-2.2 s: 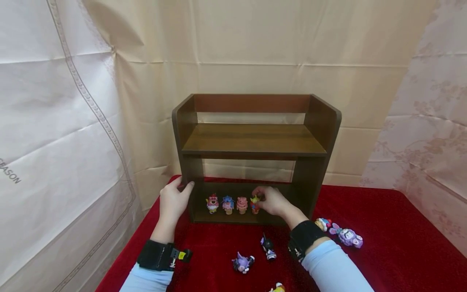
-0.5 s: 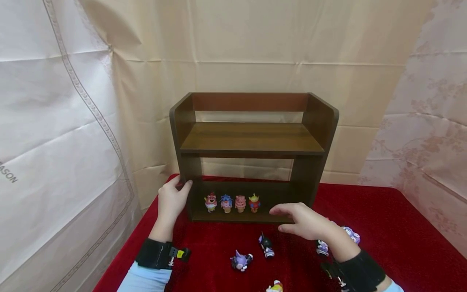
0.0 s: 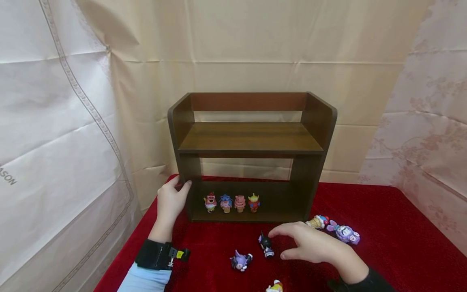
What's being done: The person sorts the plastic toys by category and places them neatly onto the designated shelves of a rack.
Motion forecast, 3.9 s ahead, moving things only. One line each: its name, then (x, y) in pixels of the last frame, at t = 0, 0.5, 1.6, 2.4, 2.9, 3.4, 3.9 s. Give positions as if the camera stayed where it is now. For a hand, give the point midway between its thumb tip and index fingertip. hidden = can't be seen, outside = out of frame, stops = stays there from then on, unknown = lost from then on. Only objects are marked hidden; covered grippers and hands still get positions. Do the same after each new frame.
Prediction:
strawberry-topped yellow ice cream figurine: (275, 287) (275, 287) (275, 288) (273, 262) (280, 233) (283, 227) (287, 219)
right hand: (275, 246) (273, 274) outside (270, 262) (280, 234) (283, 228) (286, 221)

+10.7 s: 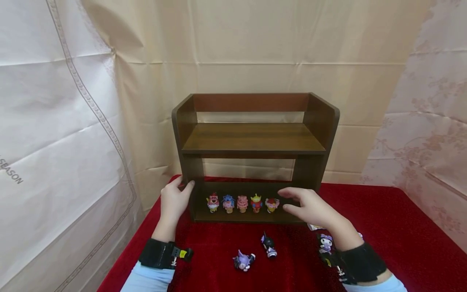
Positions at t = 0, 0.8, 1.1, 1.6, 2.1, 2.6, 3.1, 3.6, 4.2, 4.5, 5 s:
blue-capped duck ice cream figurine: (314, 226) (314, 226) (314, 226) (314, 226) (314, 226) (319, 221) (319, 221) (318, 221) (320, 219) (324, 218) (327, 213)
right hand: (282, 200) (324, 191) (329, 194) (329, 205) (326, 214) (321, 221) (320, 223) (320, 224) (321, 222) (324, 220) (329, 211)

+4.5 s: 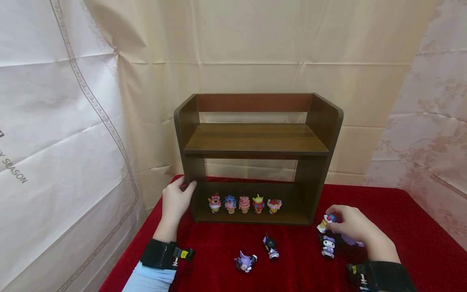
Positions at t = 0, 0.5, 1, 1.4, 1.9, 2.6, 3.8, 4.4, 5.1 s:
blue-capped duck ice cream figurine: (328, 222) (332, 216) (335, 204) (332, 199) (320, 199) (303, 199) (294, 203) (291, 207) (289, 206)
right hand: (326, 221) (332, 213) (336, 202) (335, 197) (323, 196) (304, 196) (296, 200) (293, 204) (291, 204)

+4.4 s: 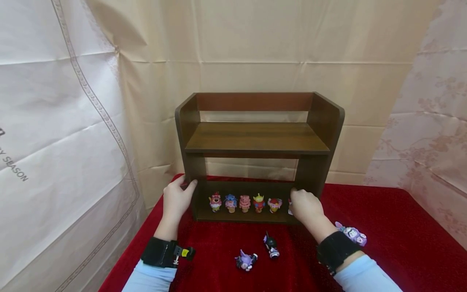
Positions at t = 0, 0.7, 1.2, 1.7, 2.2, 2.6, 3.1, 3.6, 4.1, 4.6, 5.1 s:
right hand: (293, 203) (291, 203) (290, 200) (292, 200) (292, 201) (291, 199) (295, 194) (318, 184) (339, 190) (346, 199) (349, 212)

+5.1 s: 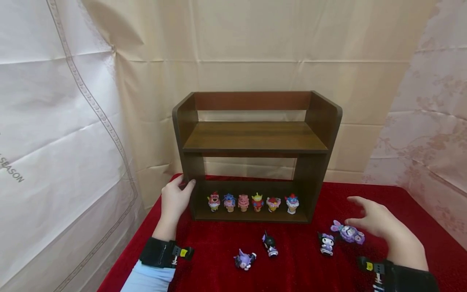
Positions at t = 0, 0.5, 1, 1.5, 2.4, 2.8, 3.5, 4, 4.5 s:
purple bunny-eared figurine: (349, 233) (349, 233) (346, 232) (343, 230) (342, 227) (343, 212) (344, 192) (342, 189) (339, 187)
right hand: (347, 211) (345, 221) (343, 229) (340, 233) (339, 230) (339, 212) (337, 192) (336, 188) (332, 186)

